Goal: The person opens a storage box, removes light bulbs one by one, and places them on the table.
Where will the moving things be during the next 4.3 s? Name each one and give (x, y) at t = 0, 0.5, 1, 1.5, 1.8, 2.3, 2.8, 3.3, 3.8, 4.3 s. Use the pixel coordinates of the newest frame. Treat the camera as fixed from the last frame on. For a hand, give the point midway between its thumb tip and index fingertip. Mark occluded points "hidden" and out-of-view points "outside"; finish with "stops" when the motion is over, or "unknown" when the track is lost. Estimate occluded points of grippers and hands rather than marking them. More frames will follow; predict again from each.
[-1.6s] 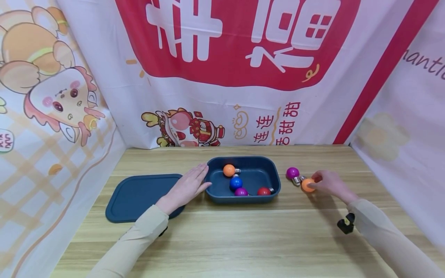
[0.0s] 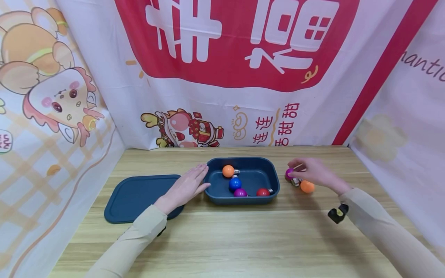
red light bulb: (263, 193) (263, 193) (263, 193) (263, 193) (259, 191) (257, 191) (257, 188) (259, 178) (270, 165) (289, 160)
right hand: (283, 171) (270, 174) (259, 183) (256, 190) (255, 190) (253, 191) (252, 187) (254, 177) (265, 164) (283, 158)

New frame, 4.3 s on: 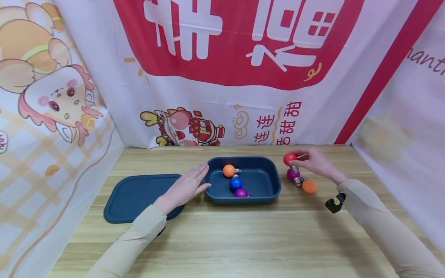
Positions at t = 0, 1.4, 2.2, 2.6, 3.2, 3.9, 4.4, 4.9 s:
red light bulb: (291, 160) (317, 177) stops
right hand: (285, 158) (314, 176) (312, 177) (312, 177) (315, 175) (311, 167) (300, 163) (285, 163)

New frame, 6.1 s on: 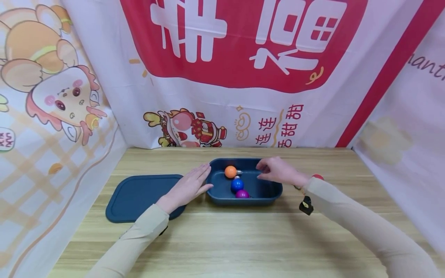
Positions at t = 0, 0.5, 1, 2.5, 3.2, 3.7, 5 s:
blue light bulb: (237, 184) (237, 184) (237, 184) (232, 187) (230, 187) (230, 186) (269, 160)
right hand: (253, 173) (243, 178) (234, 180) (229, 183) (225, 185) (225, 185) (263, 159)

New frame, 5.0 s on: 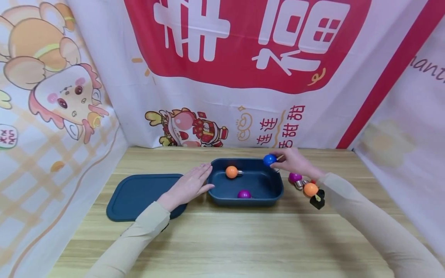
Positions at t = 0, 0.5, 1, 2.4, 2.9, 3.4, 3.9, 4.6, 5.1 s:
blue light bulb: (270, 161) (288, 159) (310, 162) (333, 179) (332, 181) stops
right hand: (264, 160) (282, 158) (304, 162) (328, 180) (328, 183) (328, 183) (331, 181) (333, 175) (323, 168)

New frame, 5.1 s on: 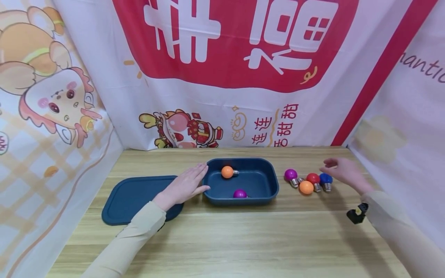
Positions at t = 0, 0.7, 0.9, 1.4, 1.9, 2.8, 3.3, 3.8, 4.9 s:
right hand: (317, 166) (296, 164) (290, 165) (276, 168) (262, 175) (243, 185) (239, 189) (237, 192) (239, 185)

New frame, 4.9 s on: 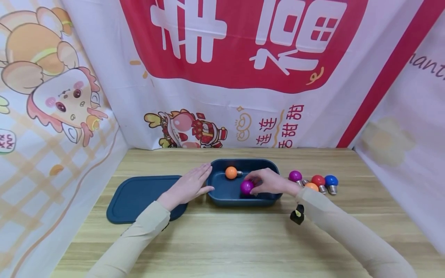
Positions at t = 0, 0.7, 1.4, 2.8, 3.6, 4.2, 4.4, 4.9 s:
purple light bulb: (248, 188) (266, 172) (296, 167) (337, 170) (346, 179) (345, 182) stops
right hand: (243, 186) (262, 172) (292, 165) (332, 169) (342, 178) (341, 182) stops

